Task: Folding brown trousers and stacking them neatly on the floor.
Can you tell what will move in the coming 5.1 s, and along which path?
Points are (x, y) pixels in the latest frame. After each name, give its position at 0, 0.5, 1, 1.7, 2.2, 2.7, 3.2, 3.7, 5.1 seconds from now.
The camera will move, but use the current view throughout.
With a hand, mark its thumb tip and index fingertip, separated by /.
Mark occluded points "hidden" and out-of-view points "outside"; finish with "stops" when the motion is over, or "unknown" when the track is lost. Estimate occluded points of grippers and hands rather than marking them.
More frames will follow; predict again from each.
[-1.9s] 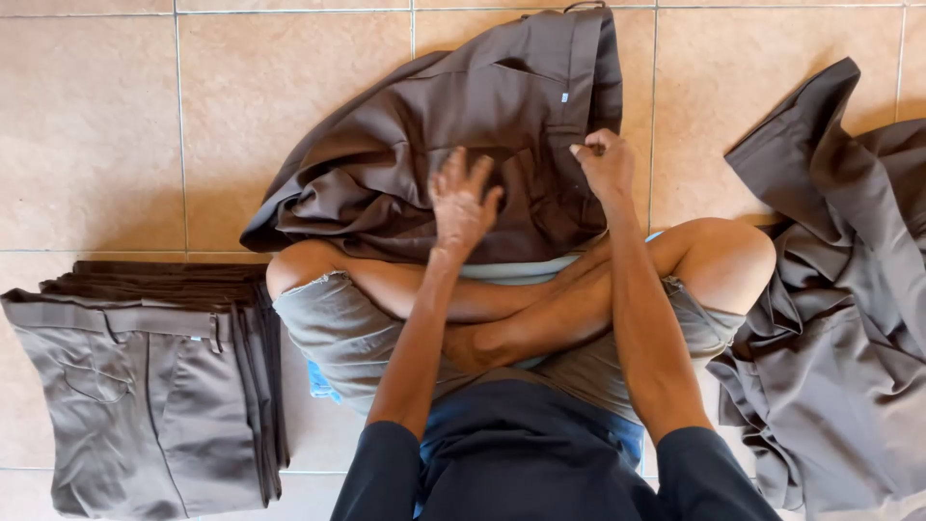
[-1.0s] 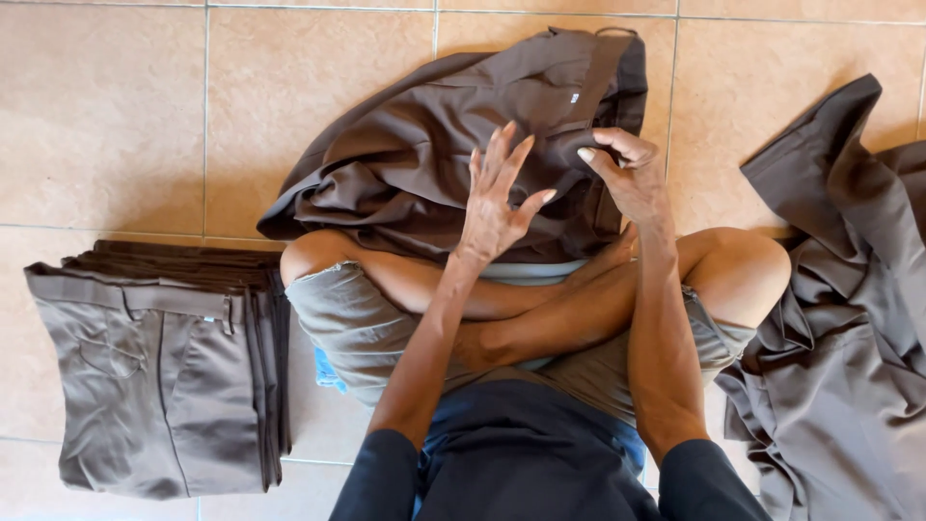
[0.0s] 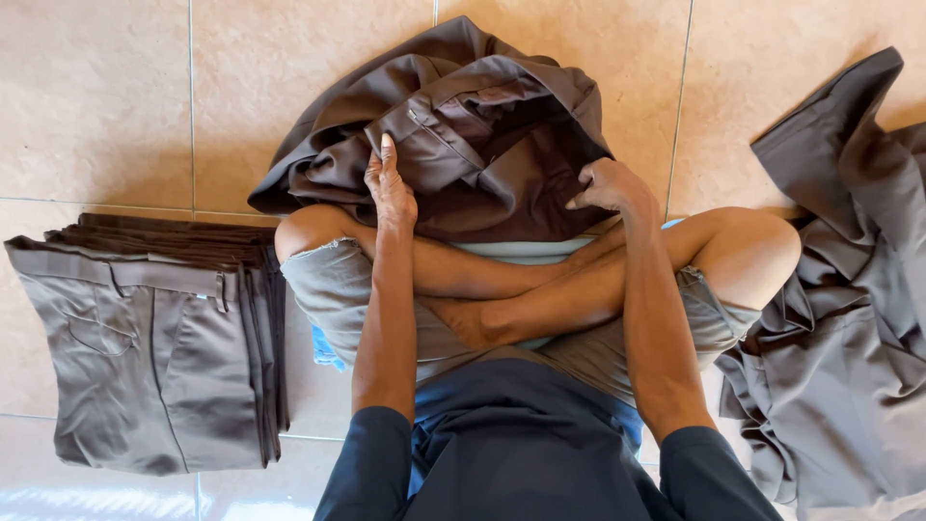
brown trousers: (441, 142) (476, 123) (486, 114) (449, 123) (461, 127) (577, 44) (565, 72) (559, 67) (557, 58)
left hand: (383, 141)/(388, 135) (542, 53)/(544, 21) (555, 103)/(568, 111) (536, 92)/(514, 79) (640, 112)/(635, 96) (373, 45)/(362, 38) (354, 131)/(334, 139) (337, 126)/(323, 136) (343, 126)/(335, 130)
right hand: (570, 207)/(583, 183) (586, 168)/(590, 173) (595, 144)/(585, 127) (589, 192)/(589, 183) (411, 201)/(400, 157) (661, 125)/(658, 120) (579, 143)/(599, 113) (596, 123)/(595, 128) (621, 116)/(614, 111)

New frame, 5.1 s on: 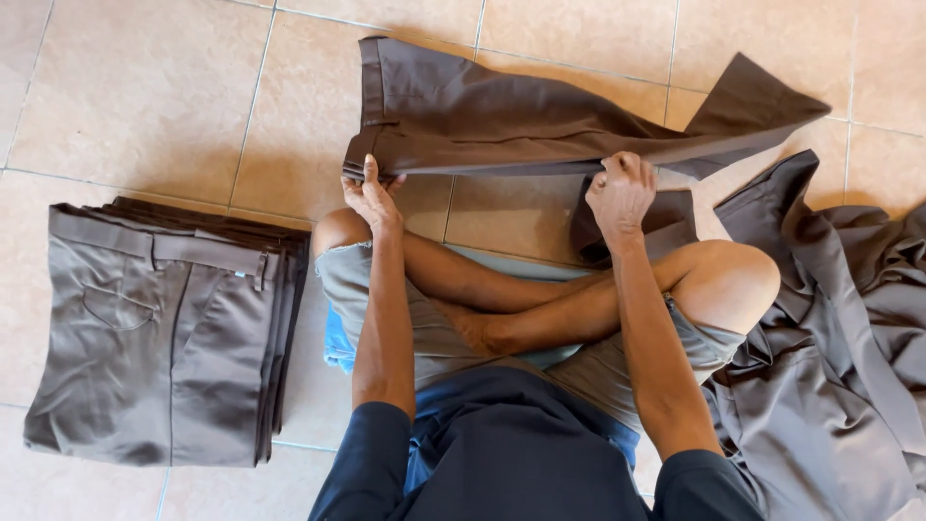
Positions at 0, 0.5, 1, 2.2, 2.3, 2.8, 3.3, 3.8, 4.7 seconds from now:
brown trousers: (557, 123) (551, 131) (554, 135) (568, 111) (567, 105) (467, 135) (478, 164) stops
left hand: (363, 157)/(353, 161) (339, 157)/(330, 164) (339, 154)/(325, 160) (541, 151)/(562, 131) (520, 140)/(542, 111) (342, 92)/(344, 67) (334, 147)/(335, 130) (332, 168)/(336, 160) (326, 170)/(331, 159)
right hand: (607, 175)/(601, 170) (584, 171)/(592, 161) (566, 180)/(581, 169) (583, 148)/(583, 141) (579, 148)/(584, 133) (560, 208)/(563, 201) (534, 236)/(540, 214) (584, 222)/(579, 212) (607, 223)/(608, 222)

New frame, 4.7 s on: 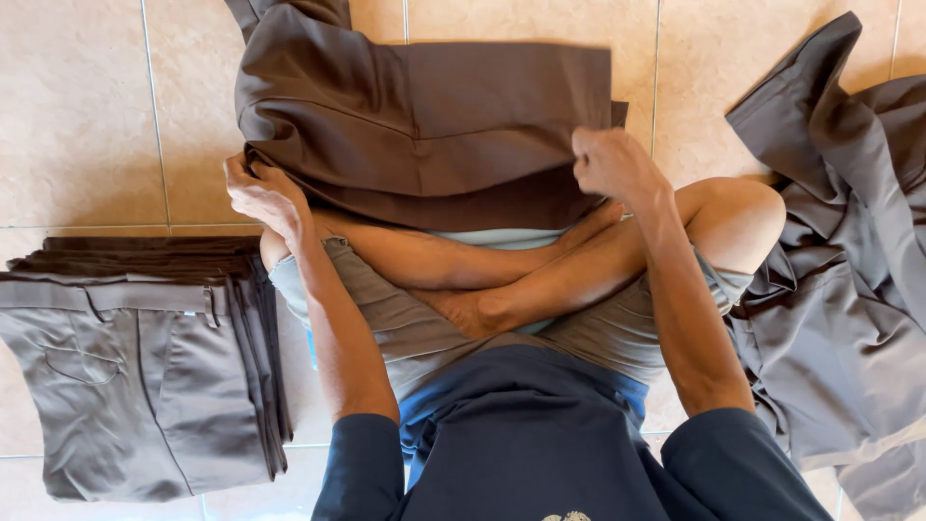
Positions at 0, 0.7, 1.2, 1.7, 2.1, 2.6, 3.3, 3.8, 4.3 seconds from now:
brown trousers: (422, 123) (433, 131) (429, 119) (430, 7) (436, 103) (407, 102) (407, 108) (411, 106) (419, 97)
left hand: (255, 168)/(255, 155) (242, 168)/(246, 157) (232, 151)/(243, 144) (137, 89)/(127, 61) (276, 181)/(283, 166) (363, 167)/(347, 130) (333, 102)/(319, 93) (422, 139)/(374, 104) (433, 144)/(389, 109)
right hand: (585, 161)/(587, 158) (591, 210)/(596, 205) (612, 141)/(606, 143) (735, 36)/(723, 12) (611, 129)/(620, 125) (588, 142)/(605, 141) (609, 118)/(611, 120) (610, 122)/(634, 115) (602, 102)/(607, 66)

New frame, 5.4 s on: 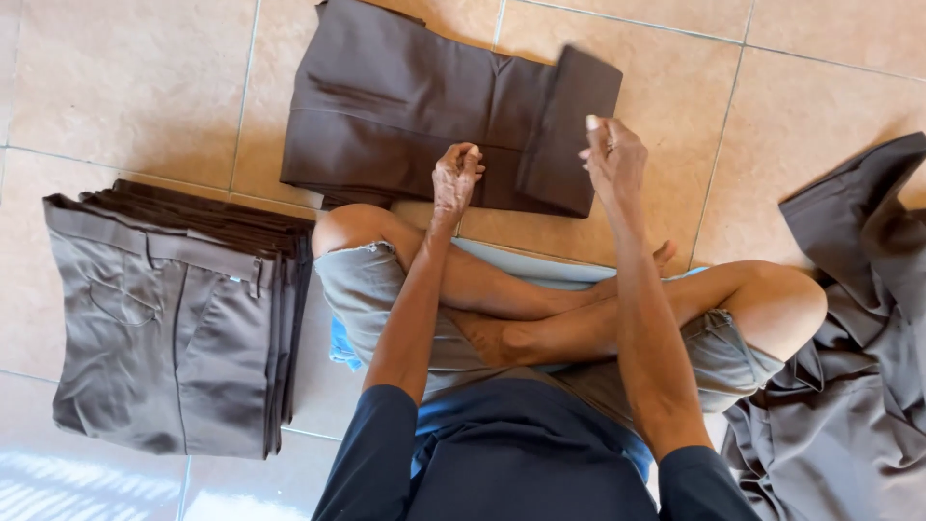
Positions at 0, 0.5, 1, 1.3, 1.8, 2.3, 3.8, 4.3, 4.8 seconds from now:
brown trousers: (449, 123) (478, 133) (478, 139) (430, 132) (480, 139) (504, 133) (499, 132) (495, 135) (499, 124)
left hand: (475, 154)/(477, 151) (575, 180)/(553, 179) (589, 173)/(572, 163) (392, 165)/(364, 152) (452, 183)/(434, 174) (464, 172)/(463, 165) (439, 186)/(424, 192) (389, 179)/(355, 189) (523, 154)/(510, 146)
right hand: (599, 124)/(596, 130) (638, 179)/(655, 182) (664, 191)/(649, 204) (585, 173)/(577, 181) (638, 175)/(652, 175) (669, 169)/(685, 161) (691, 153)/(694, 165) (687, 162)/(695, 173) (686, 165)/(690, 176)

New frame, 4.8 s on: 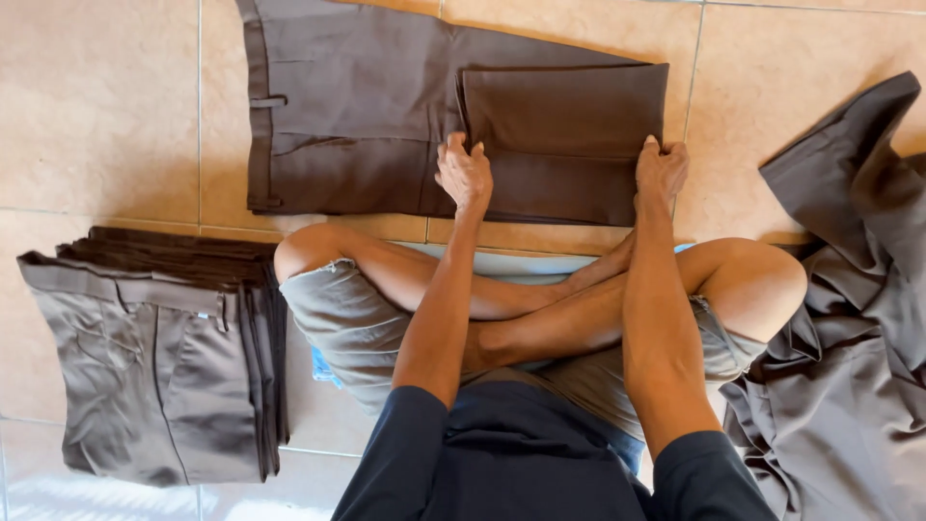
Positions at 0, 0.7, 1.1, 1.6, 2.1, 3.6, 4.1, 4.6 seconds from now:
brown trousers: (451, 123) (456, 126) (468, 118) (402, 116) (417, 112) (431, 127) (346, 41) (481, 104)
left hand: (480, 152)/(465, 145) (468, 159)/(460, 156) (480, 168)/(473, 158) (476, 180)/(506, 174) (448, 187)/(467, 194) (365, 157)/(346, 149) (435, 27)/(437, 28) (512, 227)/(509, 194)
right hand: (651, 142)/(657, 153) (647, 143)/(661, 155) (691, 119)/(705, 125) (415, 46)/(430, 33) (524, 158)/(532, 172) (482, 147)/(504, 124) outside (541, 167)/(556, 179)

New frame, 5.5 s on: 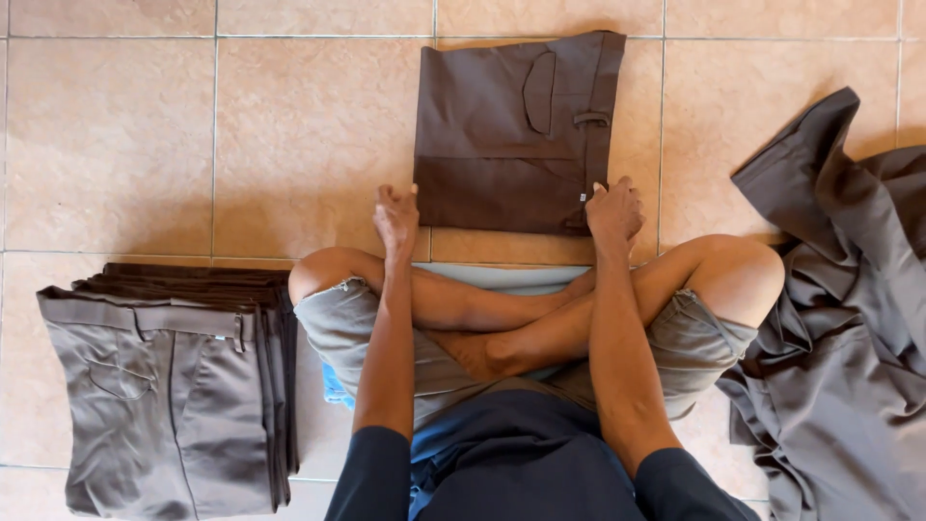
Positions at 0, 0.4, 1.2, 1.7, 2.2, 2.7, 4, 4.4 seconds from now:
brown trousers: (514, 137) (516, 160) (511, 163) (499, 157) (454, 146) (449, 139) (489, 140) (501, 162)
left hand: (416, 187)/(398, 190) (440, 229)/(431, 235) (413, 148)/(389, 151) (401, 181)/(387, 164) (494, 214)/(459, 189) (493, 210)/(456, 185) (413, 157)/(390, 151) (424, 195)/(395, 185)
right hand: (598, 187)/(616, 189) (593, 175)/(618, 155) (572, 178)/(608, 163) (562, 213)/(566, 220) (547, 169)/(554, 166) (578, 129)/(593, 127) (560, 185)/(573, 185) (585, 185)/(593, 185)

